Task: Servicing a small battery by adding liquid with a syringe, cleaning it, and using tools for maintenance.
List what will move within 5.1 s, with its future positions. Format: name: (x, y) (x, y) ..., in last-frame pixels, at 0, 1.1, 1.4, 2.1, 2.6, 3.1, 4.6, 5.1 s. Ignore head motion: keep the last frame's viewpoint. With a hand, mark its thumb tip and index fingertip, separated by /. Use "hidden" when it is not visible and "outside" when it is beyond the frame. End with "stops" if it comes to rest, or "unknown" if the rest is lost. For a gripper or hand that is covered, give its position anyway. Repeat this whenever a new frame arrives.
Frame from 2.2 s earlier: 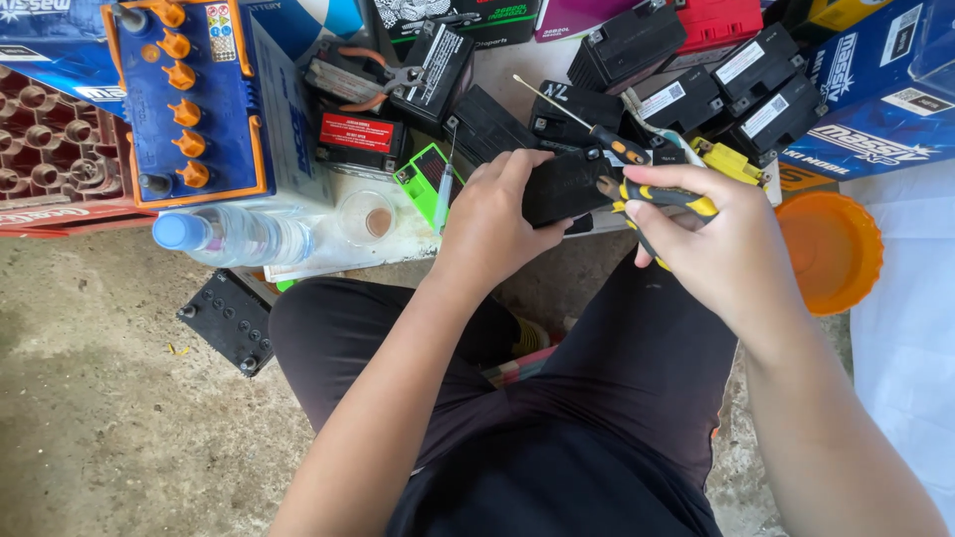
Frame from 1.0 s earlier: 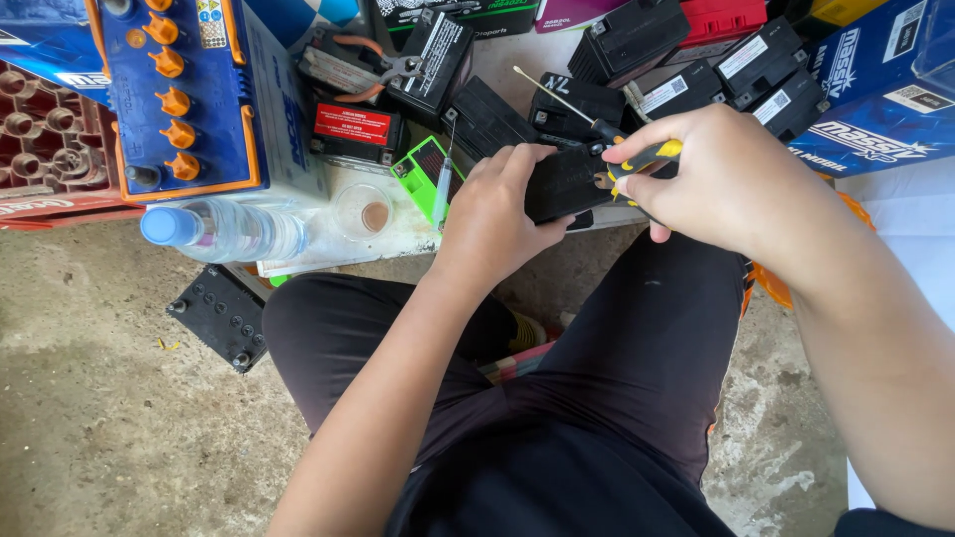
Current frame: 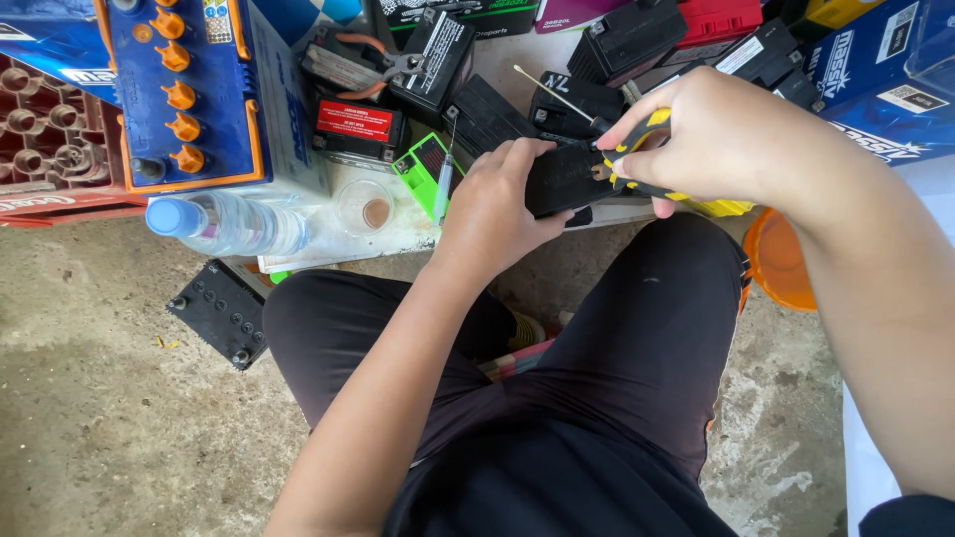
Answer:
yellow and black cutting pliers: (639, 161) (628, 168) (634, 179) (640, 177) (645, 197) (641, 180) (632, 158) (641, 147)
right hand: (641, 168)/(613, 158) (626, 190)/(609, 164) (628, 197)/(609, 161) (623, 193)/(621, 153) (631, 217)/(619, 182) (638, 202)/(618, 171) (638, 176)/(610, 158) (638, 161)/(631, 128)

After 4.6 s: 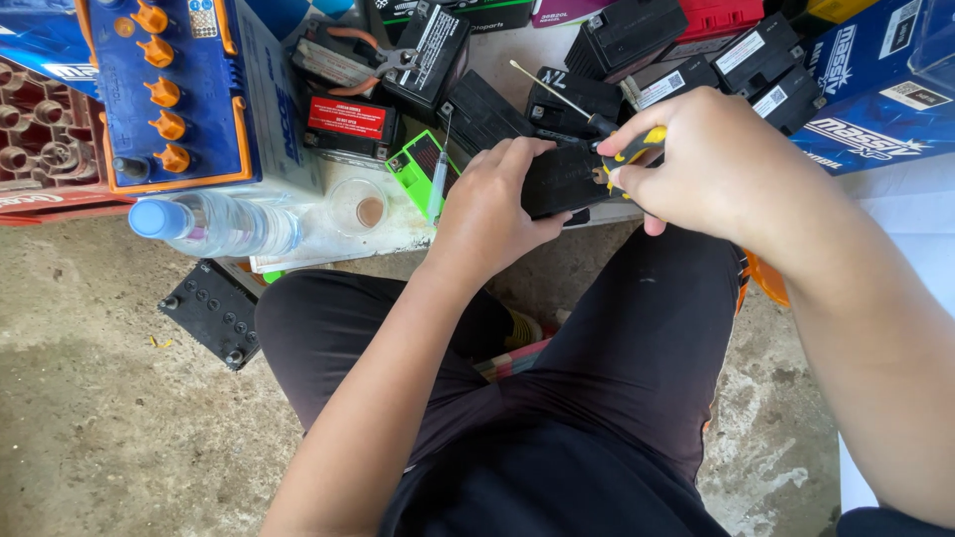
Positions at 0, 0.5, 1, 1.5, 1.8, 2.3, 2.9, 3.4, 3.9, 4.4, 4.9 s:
yellow and black cutting pliers: (630, 158) (639, 148) (640, 189) (631, 182) (633, 178) (627, 166) (633, 189) (635, 201) (669, 188) (646, 202) (640, 172)
right hand: (636, 177)/(608, 159) (636, 161)/(628, 128) (628, 210)/(615, 176) (632, 206)/(611, 174) (633, 202)/(611, 170) (629, 192)/(609, 170) (625, 206)/(611, 169) (619, 214)/(610, 178) (653, 188)/(651, 148) (634, 216)/(619, 183) (634, 199)/(615, 174)

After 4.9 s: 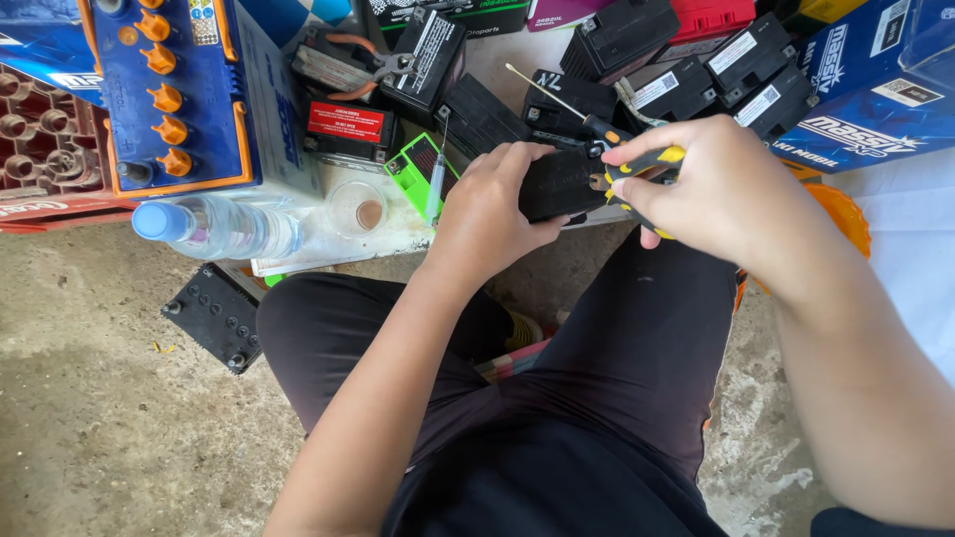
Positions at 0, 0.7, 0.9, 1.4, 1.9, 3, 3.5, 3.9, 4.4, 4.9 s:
yellow and black cutting pliers: (634, 170) (621, 168) (627, 174) (704, 178) (623, 212) (624, 180) stops
screwdriver with black and orange handle: (579, 115) (579, 115) (579, 115) (579, 115) (579, 115) (579, 115) (586, 98) (581, 98) (705, 192) (696, 273)
left hand: (553, 218)/(545, 152) (552, 219)/(544, 155) (551, 221)/(542, 155) (554, 218)/(544, 153) (558, 227)/(548, 151) (556, 228)/(547, 152) (557, 228)/(547, 154) (560, 228)/(548, 149) (560, 230)/(512, 123) (578, 228)/(554, 145)
right hand: (629, 197)/(610, 174) (624, 191)/(603, 171) (626, 198)/(607, 174) (764, 156)/(706, 138) (600, 213)/(615, 164) (607, 195)/(606, 172) (618, 129)/(627, 102) (613, 124)/(611, 102) (721, 225)/(729, 194) (718, 322)/(725, 278)

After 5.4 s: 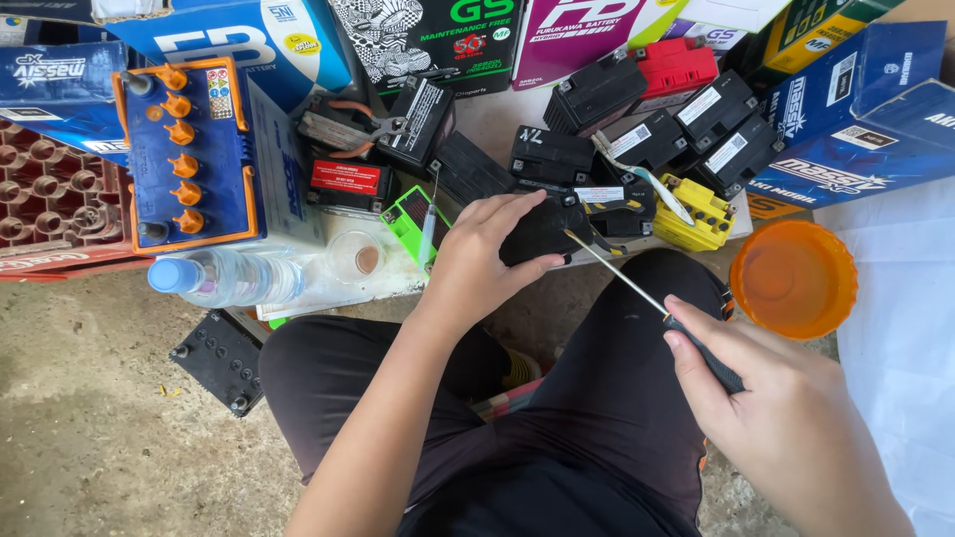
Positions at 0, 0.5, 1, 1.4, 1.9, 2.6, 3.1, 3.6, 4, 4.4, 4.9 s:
screwdriver with black and orange handle: (658, 309) (634, 279) (614, 318) (622, 321) (624, 300) (642, 301) (631, 300) (614, 322) (624, 310) (612, 321) (621, 312)
right hand: (681, 349)/(677, 310) (664, 326)/(661, 286) (638, 365)/(634, 327) (644, 365)/(640, 329) (650, 345)/(642, 308) (668, 346)/(655, 304) (656, 338)/(648, 304) (627, 365)/(629, 334) (647, 359)/(639, 322) (623, 368)/(628, 332) (638, 362)/(633, 320)

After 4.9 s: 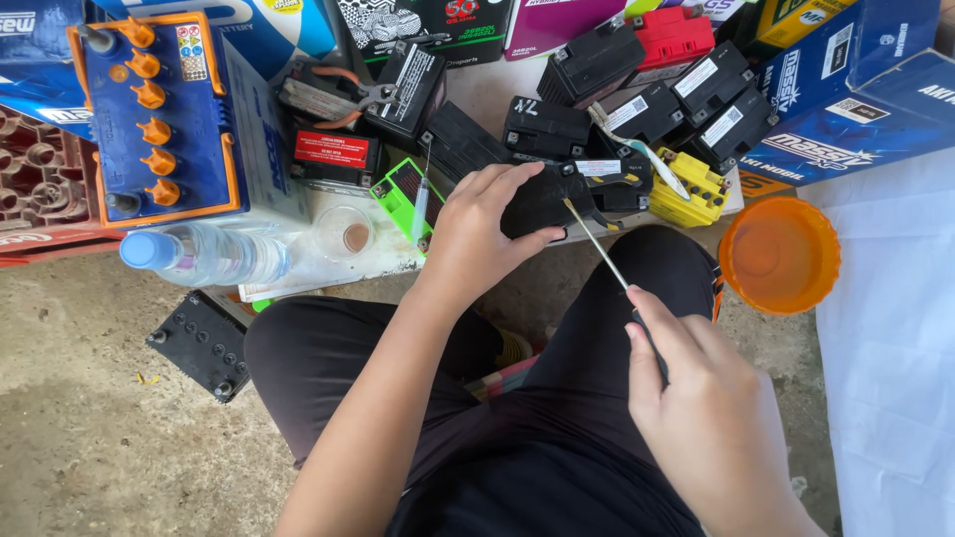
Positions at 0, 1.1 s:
right hand: (641, 339)/(636, 296) (665, 335)/(656, 289)

